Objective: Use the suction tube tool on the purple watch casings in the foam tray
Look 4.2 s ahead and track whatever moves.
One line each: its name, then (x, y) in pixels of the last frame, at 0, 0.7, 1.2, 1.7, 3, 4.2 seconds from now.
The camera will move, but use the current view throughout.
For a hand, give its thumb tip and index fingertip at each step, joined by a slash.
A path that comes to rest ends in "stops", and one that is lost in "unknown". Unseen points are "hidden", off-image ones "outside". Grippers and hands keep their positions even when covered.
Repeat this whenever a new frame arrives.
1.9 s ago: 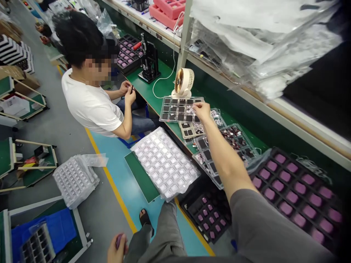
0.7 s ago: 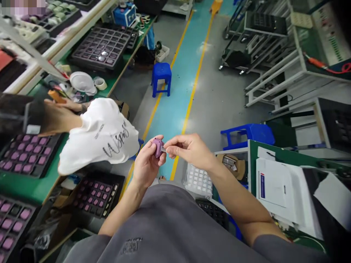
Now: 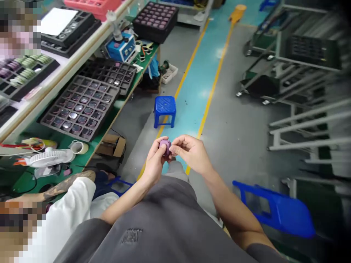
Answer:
purple watch casing: (165, 148) (109, 73) (122, 82) (128, 73) (122, 71) (122, 70)
left hand: (168, 144)/(168, 141) (106, 66)/(111, 74) (124, 80)/(122, 81) (128, 72)/(125, 74) (124, 70)/(120, 71) (123, 69)/(120, 71)
right hand: (167, 148)/(172, 147) (110, 69)/(113, 71) (133, 65)/(135, 68) (137, 65)/(137, 65) (124, 65)/(124, 65) (123, 63)/(123, 65)

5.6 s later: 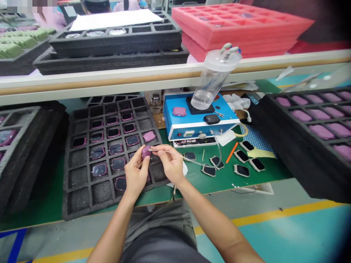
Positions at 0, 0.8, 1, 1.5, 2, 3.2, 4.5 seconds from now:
purple watch casing: (146, 152) (147, 151) (147, 152) (147, 152) (147, 152) (155, 157) hidden
purple watch casing: hidden hidden hidden hidden hidden (145, 167) (153, 156)
left hand: (150, 156)/(145, 145) (151, 155)/(145, 145) (151, 155)/(146, 145) (151, 156)/(146, 145) (151, 155)/(146, 145) (143, 172)/(147, 166) (152, 161)/(153, 155)
right hand: (159, 151)/(155, 150) (159, 150)/(155, 150) (159, 150)/(155, 150) (159, 150)/(155, 150) (159, 151)/(155, 150) (168, 153)/(165, 152) (162, 155)/(159, 153)

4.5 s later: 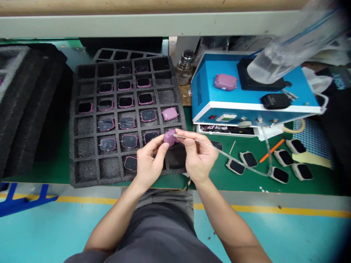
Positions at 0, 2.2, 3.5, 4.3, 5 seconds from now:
purple watch casing: (170, 137) (164, 145) (169, 136) (177, 138) (176, 157)
purple watch casing: (151, 137) (151, 137) (151, 137) (151, 137) (156, 132)
clear suction tube tool: (241, 164) hidden (241, 162) (261, 171) (255, 175)
left hand: (169, 143)/(170, 135) (165, 150)/(170, 141) (165, 142)/(168, 133) (168, 145)/(173, 137) (157, 136)/(158, 129)

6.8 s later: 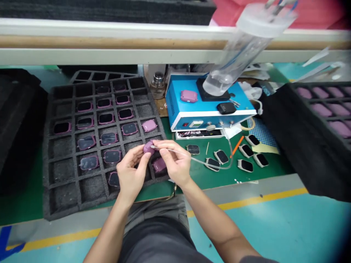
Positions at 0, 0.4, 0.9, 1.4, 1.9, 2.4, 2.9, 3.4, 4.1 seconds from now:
purple watch casing: (149, 148) (149, 149) (148, 149) (148, 149) (148, 149) (148, 148) (154, 111) (150, 109) (150, 109)
purple watch casing: (129, 129) (129, 129) (129, 129) (129, 129) (129, 129) (129, 129) (131, 127) (134, 126) (154, 144)
clear suction tube tool: (207, 164) (209, 165) (208, 165) (208, 165) (209, 165) (211, 165) (218, 169) (221, 167) (213, 168)
left hand: (150, 153)/(146, 146) (149, 152)/(146, 146) (150, 153)/(146, 147) (149, 153)/(146, 147) (150, 152)/(146, 147) (150, 152)/(145, 147) (150, 110)/(155, 108) (131, 133)/(136, 127) (156, 148)/(152, 142)
right hand: (161, 149)/(156, 149) (161, 149)/(156, 148) (160, 149)/(155, 149) (160, 149)/(155, 149) (160, 149)/(154, 149) (160, 149)/(154, 148) (169, 149)/(165, 147) stops

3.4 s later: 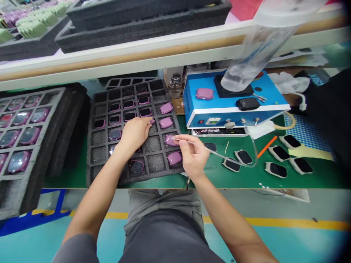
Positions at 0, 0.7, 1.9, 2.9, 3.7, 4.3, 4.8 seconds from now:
purple watch casing: (151, 121) (168, 137) (168, 136) (168, 136) (168, 136) (167, 136) (164, 97)
clear suction tube tool: (231, 160) (222, 160) (220, 157) (223, 159) (223, 159) (223, 159) (226, 164)
left hand: (150, 128)/(154, 123) (170, 141)/(167, 135) (169, 140)/(166, 134) (169, 140)/(166, 135) (169, 140)/(166, 135) (168, 143)/(166, 137) (169, 89)/(165, 82)

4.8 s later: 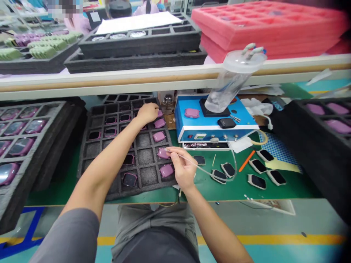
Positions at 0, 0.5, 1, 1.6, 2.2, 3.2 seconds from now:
purple watch casing: (141, 125) (139, 126) (138, 127) (160, 151) stops
clear suction tube tool: (214, 175) (214, 176) (215, 175) (213, 175) (204, 172) (203, 171)
left hand: (164, 106)/(160, 100) (157, 120)/(157, 115) (143, 126)/(144, 123) (162, 155)/(160, 149) stops

